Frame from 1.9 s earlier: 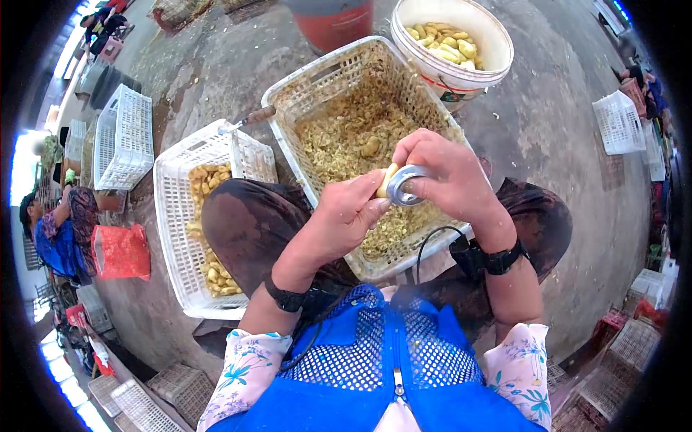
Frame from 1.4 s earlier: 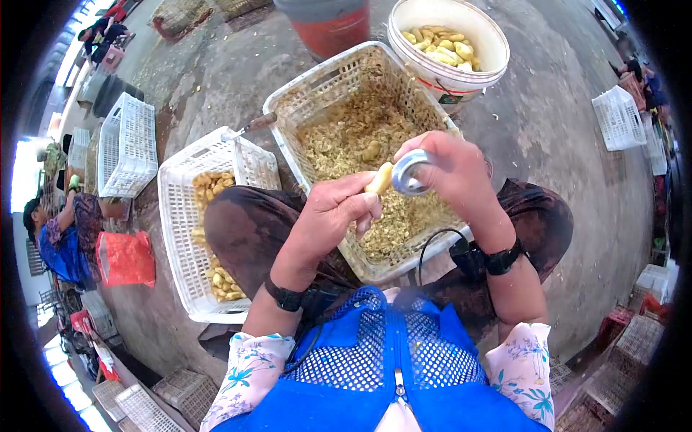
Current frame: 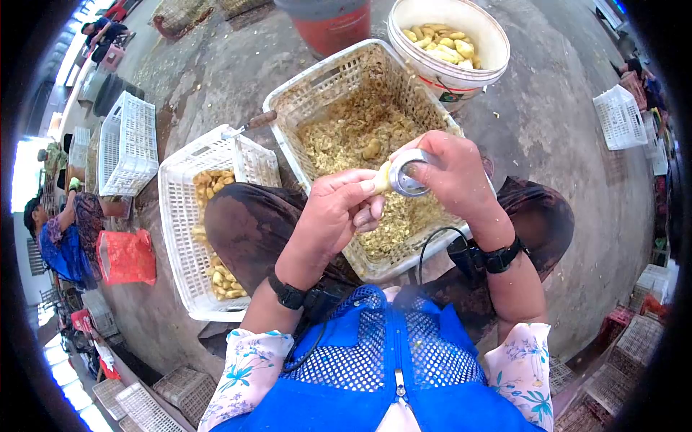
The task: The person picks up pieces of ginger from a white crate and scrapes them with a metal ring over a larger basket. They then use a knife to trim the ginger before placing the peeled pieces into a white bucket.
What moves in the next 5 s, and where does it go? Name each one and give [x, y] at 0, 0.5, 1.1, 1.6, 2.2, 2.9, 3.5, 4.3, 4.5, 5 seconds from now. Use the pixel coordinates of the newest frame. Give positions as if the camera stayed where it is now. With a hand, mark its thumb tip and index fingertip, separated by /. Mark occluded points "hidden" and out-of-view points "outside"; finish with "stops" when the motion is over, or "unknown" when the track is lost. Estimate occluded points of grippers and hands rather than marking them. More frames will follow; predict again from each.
metal scraping ring: [411, 173] [438, 147] [419, 179] [412, 192] [426, 181] [423, 169] [423, 166] [414, 173] [406, 181] [409, 180]
small knobby ginger piece: [381, 179] [376, 181] [381, 191] [389, 191] [388, 202] [366, 169] [376, 196] [372, 178] [374, 190] [377, 192]
left hand: [369, 183]/[387, 177] [364, 180]/[379, 182] [366, 181]/[380, 200] [384, 194]/[392, 194] [386, 210]/[391, 197] [355, 173]/[370, 168] [380, 199]/[386, 179] [371, 191]/[376, 168] [373, 200]/[383, 181] [374, 202]/[385, 182]
right hand: [413, 168]/[407, 158] [438, 142]/[442, 138] [418, 176]/[415, 166] [419, 186]/[421, 179] [424, 174]/[432, 167] [421, 165]/[424, 161] [423, 164]/[422, 155] [412, 166]/[411, 164] [406, 172]/[406, 171] [413, 170]/[415, 168]

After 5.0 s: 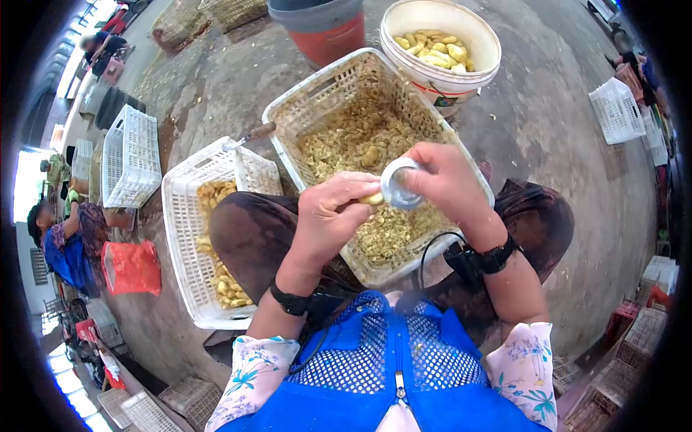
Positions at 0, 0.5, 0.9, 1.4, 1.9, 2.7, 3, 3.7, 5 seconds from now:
metal scraping ring: [402, 184] [398, 180] [396, 182] [412, 170] [404, 186] [414, 173] [398, 189] [413, 173] [408, 174]
small knobby ginger piece: [372, 197] [365, 177] [367, 183] [369, 180] [367, 186] [361, 190] [363, 193] [366, 209] [366, 184]
left hand: [370, 207]/[379, 186] [367, 185]/[372, 167] [370, 192]/[376, 172] [360, 191]/[369, 171] [372, 204]/[374, 177] [360, 209]/[363, 178] [370, 208]/[371, 183] [362, 219]/[367, 198] [365, 198]/[368, 178]
right hand: [405, 174]/[409, 172] [394, 174]/[399, 170] [396, 174]/[400, 174] [412, 163]/[414, 162] [402, 181]/[398, 169] [416, 170]/[411, 162] [396, 184]/[393, 177] [409, 167]/[416, 163] [406, 170]/[405, 162]

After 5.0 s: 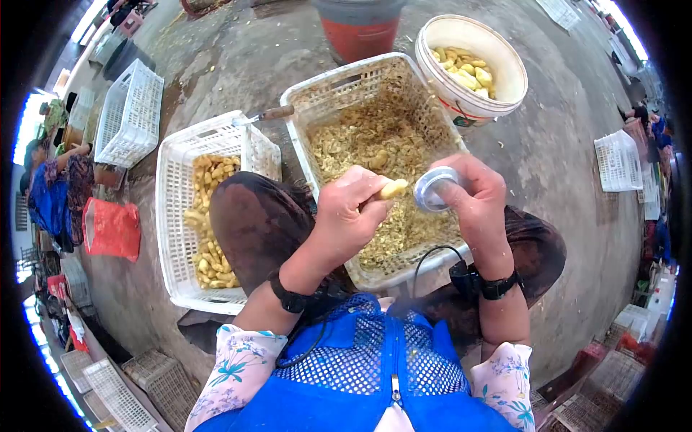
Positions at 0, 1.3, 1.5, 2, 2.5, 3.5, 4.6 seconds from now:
metal scraping ring: [437, 189] [453, 202] [447, 217] [471, 207] [463, 211] [456, 216] hidden
small knobby ginger piece: [393, 190] [425, 218] [418, 218] [420, 224] [420, 219] hidden hidden
left hand: [388, 203]/[395, 184] [410, 224]/[425, 211] [408, 222]/[425, 209] [417, 234]/[423, 214] [412, 231]/[418, 216] [189, 143]/[194, 128] [266, 243]/[266, 238]
right hand: [436, 185]/[436, 176] [452, 198]/[454, 194] [447, 212]/[447, 206] [468, 202]/[469, 193] [466, 208]/[469, 203] [457, 208]/[452, 203] [378, 228]/[382, 225]

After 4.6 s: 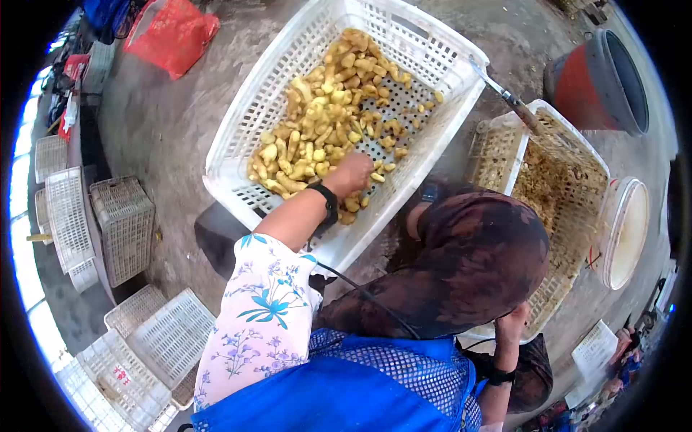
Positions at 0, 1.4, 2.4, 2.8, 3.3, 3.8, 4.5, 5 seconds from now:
slender ginger piece: hidden [547, 333] [567, 324] [572, 320] [570, 320] stops
left hand: [359, 181]/[362, 175] [533, 338]/[555, 329] [562, 327]/[578, 320] [565, 328]/[577, 314] [565, 327]/[573, 315] [569, 325]/[572, 313] [557, 327]/[571, 315] [560, 330]/[568, 315]
right hand: [496, 295]/[498, 293] [569, 335]/[574, 328] [575, 334]/[580, 329] [581, 338]/[583, 334] [576, 332]/[575, 333] [573, 333]/[574, 335] [570, 336]/[577, 329] [572, 337]/[574, 335]

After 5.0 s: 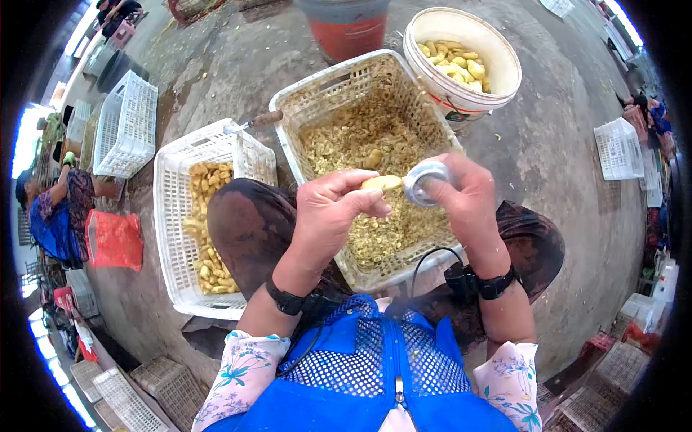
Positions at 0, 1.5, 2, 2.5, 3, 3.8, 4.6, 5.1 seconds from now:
metal scraping ring: [427, 184] [408, 200] [419, 196] [425, 196] [427, 204] [415, 209] [414, 208] [422, 205]
slender ginger piece: [381, 184] [386, 190] [382, 191] [380, 189] [381, 194] [383, 211] [386, 210] [382, 200]
left hand: [375, 195]/[379, 177] [381, 204]/[388, 185] [382, 206]/[382, 185] [377, 204]/[381, 182] [378, 201]/[385, 184] [386, 222]/[395, 203] [386, 215]/[392, 197] [384, 212]/[389, 194]
right hand: [423, 182]/[425, 177] [404, 199]/[401, 183] [417, 193]/[413, 182] [423, 196]/[417, 187] [420, 203]/[416, 194] [414, 208]/[408, 200] [415, 206]/[409, 200] [419, 204]/[418, 199]

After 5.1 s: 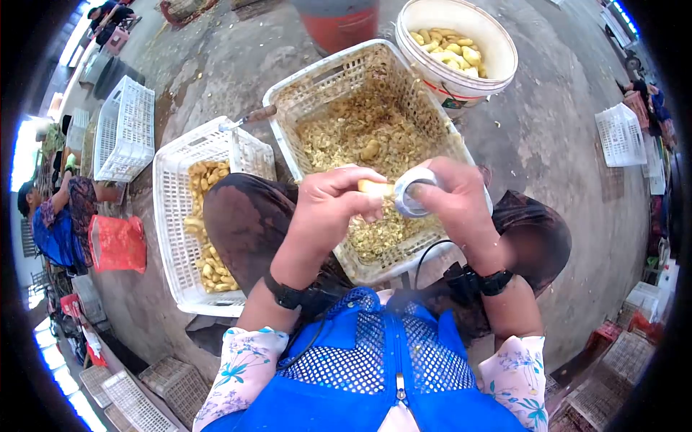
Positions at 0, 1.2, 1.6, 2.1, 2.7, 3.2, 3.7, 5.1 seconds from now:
metal scraping ring: [417, 192] [421, 196] [425, 201] [417, 205] [413, 206] [425, 192] [422, 197] [453, 179]
slender ginger piece: [375, 189] [383, 186] [383, 188] [393, 197] [392, 201] [390, 202] [397, 202] [391, 201]
left hand: [377, 201]/[383, 183] [384, 197]/[393, 186] [376, 186]/[391, 183] [390, 189]/[404, 177] [391, 191]/[404, 185] [383, 188]/[405, 183] [400, 218]/[415, 186] [377, 199]/[398, 188]
right hand: [414, 192]/[413, 186] [415, 194]/[413, 185] [416, 199]/[412, 190] [412, 210]/[425, 199] [410, 204]/[409, 190] [422, 190]/[421, 182] [418, 196]/[419, 184] [449, 178]/[446, 173]

